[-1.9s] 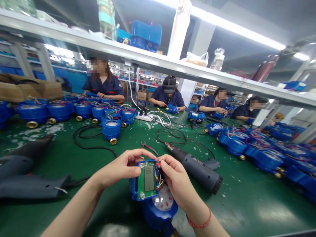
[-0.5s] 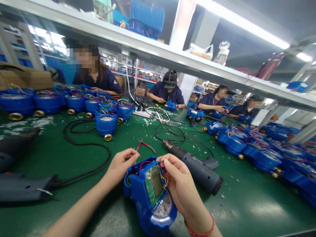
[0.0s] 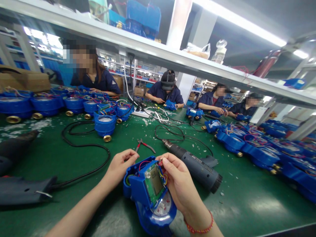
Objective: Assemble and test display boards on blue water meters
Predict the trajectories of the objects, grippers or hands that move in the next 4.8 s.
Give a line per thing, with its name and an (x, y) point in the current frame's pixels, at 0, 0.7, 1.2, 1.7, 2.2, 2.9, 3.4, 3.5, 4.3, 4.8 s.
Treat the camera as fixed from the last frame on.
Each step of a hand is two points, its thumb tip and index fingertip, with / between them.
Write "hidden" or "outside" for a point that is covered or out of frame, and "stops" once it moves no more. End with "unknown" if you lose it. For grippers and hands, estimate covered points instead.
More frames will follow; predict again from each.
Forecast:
LCD display board in blue holder: (150, 184) (147, 176) (147, 179) (146, 179) (145, 182) (142, 190) (145, 182) (145, 181) (148, 185) (146, 185)
left hand: (140, 155)/(138, 160) (131, 204)/(135, 154) (136, 203)/(142, 161) (129, 201)/(142, 161) (136, 152)/(141, 163) (141, 163)/(139, 173) (128, 164)/(127, 146) (132, 186)/(115, 157) (155, 199)/(142, 163) (154, 203)/(148, 164)
right hand: (162, 158)/(159, 164) (159, 152)/(158, 160) (158, 154)/(157, 162) (157, 154)/(157, 163) (155, 156)/(155, 165) (153, 160)/(153, 168) (158, 157)/(154, 165) (158, 157)/(155, 164) (167, 165)/(162, 168) (166, 182)/(164, 161)

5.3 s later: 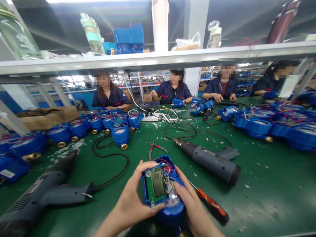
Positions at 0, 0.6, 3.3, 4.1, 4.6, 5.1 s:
LCD display board in blue holder: (155, 185) (147, 180) (203, 234) (187, 219) (190, 224) (186, 231)
blue water meter body with dial: (172, 200) (144, 215) (148, 176) stops
left hand: (163, 201)/(155, 167) (152, 193)/(147, 163) outside/(176, 214) (188, 228)/(171, 200) outside/(171, 204) outside/(171, 203)
right hand: (176, 180)/(172, 166) (161, 189)/(155, 179) outside/(200, 208) outside/(189, 211) outside/(187, 203) (200, 198)/(186, 191)

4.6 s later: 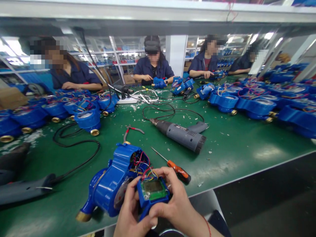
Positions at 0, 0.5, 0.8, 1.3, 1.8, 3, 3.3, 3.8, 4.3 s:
LCD display board in blue holder: (153, 193) (148, 200) (140, 198) (117, 145) (120, 136) (122, 138) (119, 140) stops
left hand: (156, 215)/(140, 179) (146, 207)/(139, 179) (136, 205)/(137, 172) (116, 139)/(126, 130) (120, 128)/(129, 125) (121, 133)/(129, 127) (118, 136)/(130, 126) stops
right hand: (148, 219)/(155, 176) (159, 170)/(148, 166) (135, 171)/(131, 175) (129, 126)/(137, 133) (132, 122)/(139, 130) (138, 129)/(135, 122) (129, 134)/(128, 121) (123, 141)/(128, 124) (123, 141)/(127, 123)

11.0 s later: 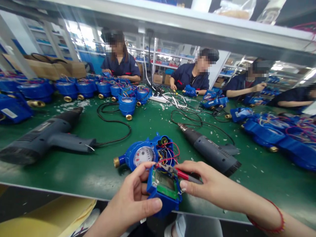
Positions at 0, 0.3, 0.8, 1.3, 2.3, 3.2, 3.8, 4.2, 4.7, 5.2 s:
red-handled cutting pliers: (181, 174) (179, 173) (179, 173) (176, 171) (176, 172) (178, 171) (183, 171) (176, 175) (173, 173) (180, 177)
left hand: (163, 200)/(159, 167) (161, 197)/(158, 165) (160, 196)/(159, 166) (159, 197)/(158, 163) (157, 195)/(159, 164) (163, 194)/(159, 164) (162, 192)/(156, 164) (166, 199)/(157, 166) (167, 209)/(160, 170) (168, 210)/(161, 170)
right hand: (177, 185)/(174, 180) (175, 182)/(174, 180) (174, 182)/(177, 185) (173, 181)/(178, 186) (175, 179)/(181, 184) (175, 174)/(181, 184) (178, 170)/(185, 182) (179, 179)/(181, 191) (176, 176)/(180, 190) (179, 180)/(180, 185)

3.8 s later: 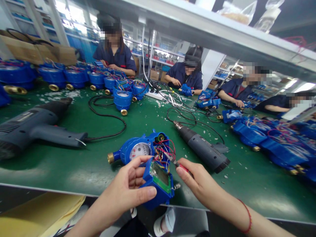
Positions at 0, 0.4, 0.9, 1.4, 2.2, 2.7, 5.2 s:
LCD display board in blue holder: (159, 182) (160, 182) (158, 183) (158, 184) (158, 183) (147, 190) (138, 199)
blue water meter body with dial: (143, 150) (143, 150) (143, 150) (143, 150) (143, 150) (143, 150) (143, 156)
red-handled cutting pliers: (181, 167) (175, 171) (173, 169) (179, 173) (179, 172) (188, 170) (260, 175)
left hand: (160, 187)/(153, 161) (163, 195)/(154, 163) (163, 203)/(156, 166) (165, 204)/(157, 166) (163, 204)/(161, 166) (142, 204)/(151, 172) (146, 168)/(150, 159)
right hand: (175, 167)/(179, 178) (175, 175)/(176, 187) (173, 172)/(175, 185) (175, 176)/(175, 181) (174, 174)/(179, 181) (187, 173)/(186, 171) (164, 160)/(155, 155)

